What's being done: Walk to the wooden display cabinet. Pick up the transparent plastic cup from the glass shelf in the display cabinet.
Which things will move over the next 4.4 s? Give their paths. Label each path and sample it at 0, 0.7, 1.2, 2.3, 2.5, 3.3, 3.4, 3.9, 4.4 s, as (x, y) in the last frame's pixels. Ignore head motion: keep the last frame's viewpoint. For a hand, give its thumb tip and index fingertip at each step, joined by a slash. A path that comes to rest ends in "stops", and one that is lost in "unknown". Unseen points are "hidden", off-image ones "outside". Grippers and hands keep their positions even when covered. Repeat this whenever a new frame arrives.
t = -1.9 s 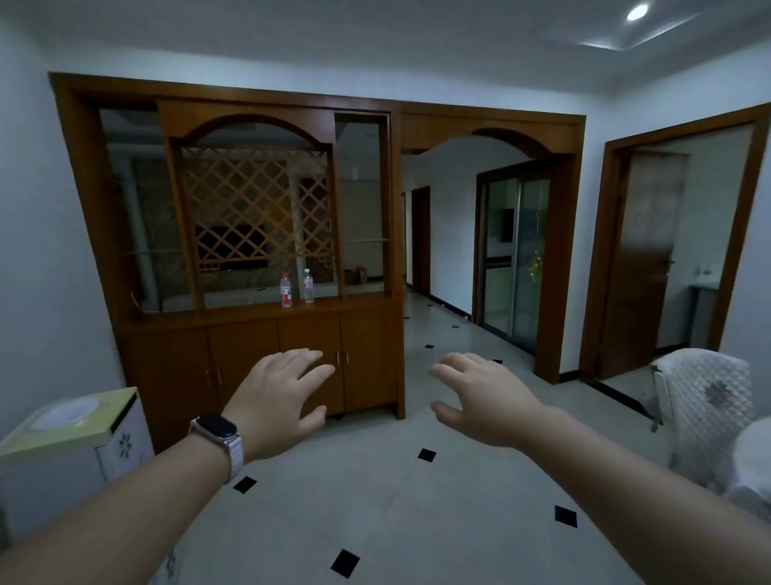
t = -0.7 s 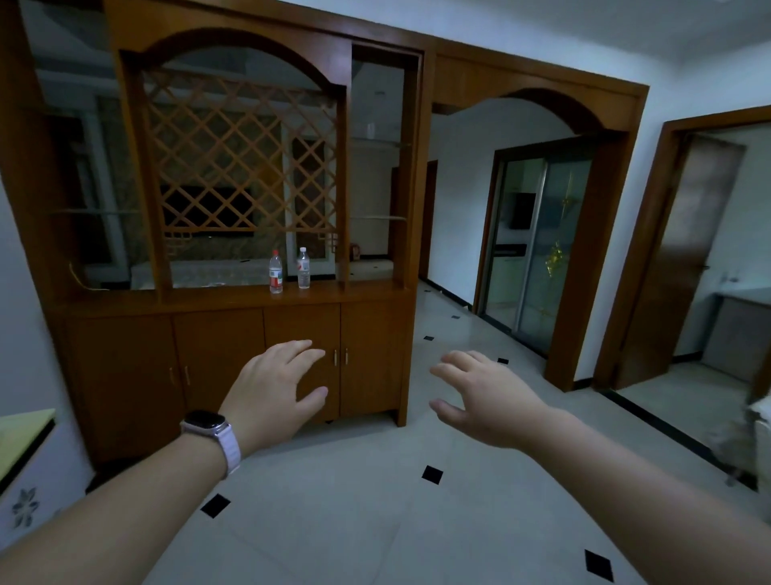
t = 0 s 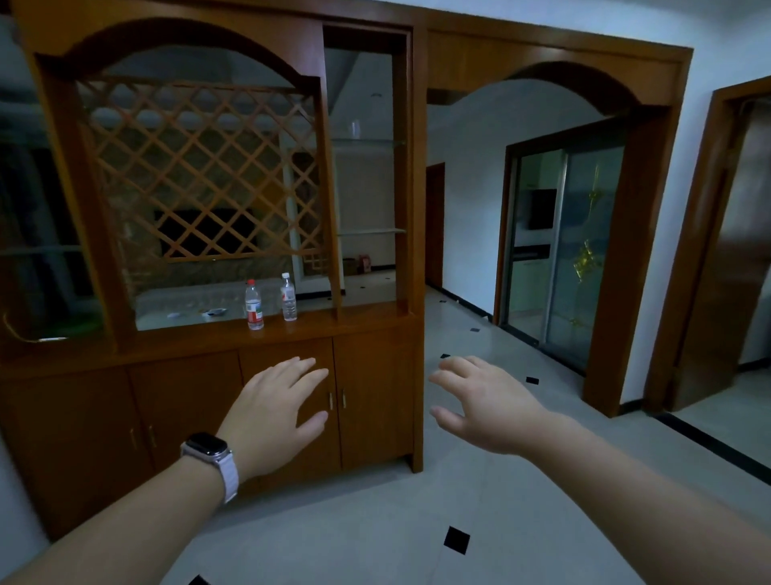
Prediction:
left hand: (328, 409)/(326, 365) (367, 337)/(363, 314) (353, 294)/(351, 280) (378, 272)/(373, 263) (374, 265)/(370, 255) (352, 191)/(351, 179) (351, 181)/(350, 169) (358, 135)/(356, 124) (358, 121)/(349, 117)
right hand: (429, 405)/(427, 372) (422, 334)/(421, 320) (395, 292)/(397, 283) (409, 264)/(406, 261) (407, 259)/(404, 255) (369, 191)/(367, 182) (368, 180)/(366, 171) (369, 130)/(369, 125) (363, 121)/(364, 123)

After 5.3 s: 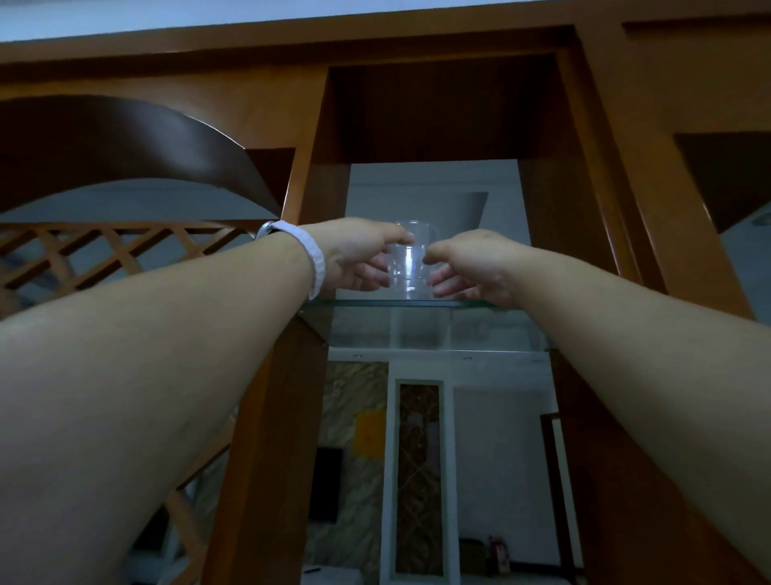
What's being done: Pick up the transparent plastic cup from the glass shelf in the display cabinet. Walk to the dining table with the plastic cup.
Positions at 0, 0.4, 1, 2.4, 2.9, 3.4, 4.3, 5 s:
transparent plastic cup: (411, 259) (426, 224) (445, 309) outside hidden hidden hidden hidden
left hand: (414, 237)/(397, 254) (428, 211)/(405, 213) (462, 312)/(428, 284) outside unknown
right hand: (423, 257)/(427, 263) (436, 227)/(440, 229) (463, 317)/(455, 310) outside unknown

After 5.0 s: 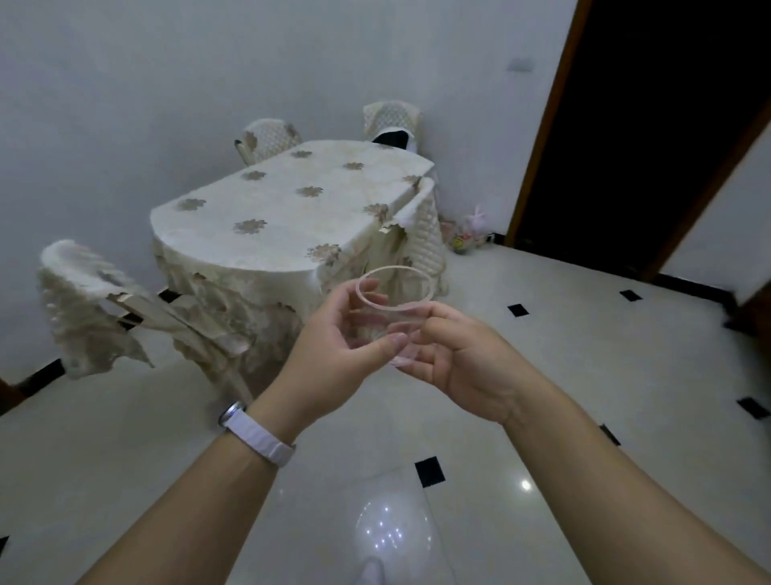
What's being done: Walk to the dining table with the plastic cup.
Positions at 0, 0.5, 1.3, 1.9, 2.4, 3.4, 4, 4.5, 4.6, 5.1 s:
transparent plastic cup: (395, 311) (466, 216) (608, 169) (602, 149) (559, 113) (526, 93) (479, 88) (443, 79) (434, 81) (393, 92)
left hand: (402, 337)/(383, 282) (464, 227)/(458, 195) (611, 174)/(606, 152) (603, 153)/(602, 135) (560, 116)/(557, 103) (529, 95)/(523, 86) (483, 88)/(478, 79) (447, 79)/(441, 71) (438, 82)/(431, 75) (399, 91)/(389, 86)
right hand: (410, 343)/(393, 318) (469, 239)/(464, 224) (612, 183)/(605, 176) (606, 161)/(601, 156) (561, 122)/(558, 120) (529, 100)/(523, 98) (483, 94)/(478, 96) (447, 85)/(443, 85) (439, 86)/(435, 86) (397, 95)/(393, 96)

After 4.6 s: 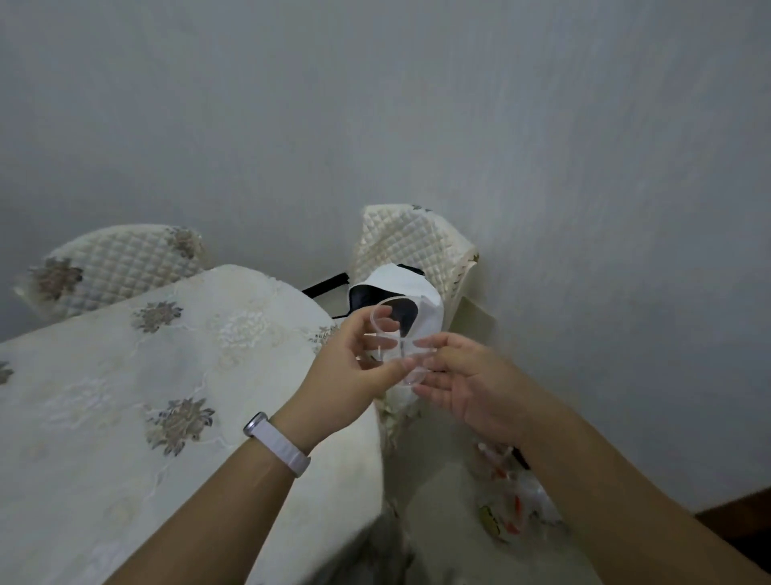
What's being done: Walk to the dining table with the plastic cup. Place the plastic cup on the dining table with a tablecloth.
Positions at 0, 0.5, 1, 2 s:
transparent plastic cup: (401, 338) (301, 286) (244, 313) (237, 420)
left hand: (410, 360)/(396, 311) (313, 293)/(290, 269) (262, 308)/(225, 303) (250, 421)/(218, 415)
right hand: (418, 365)/(413, 347) (318, 294)/(311, 290) (259, 313)/(248, 316) (255, 414)/(238, 416)

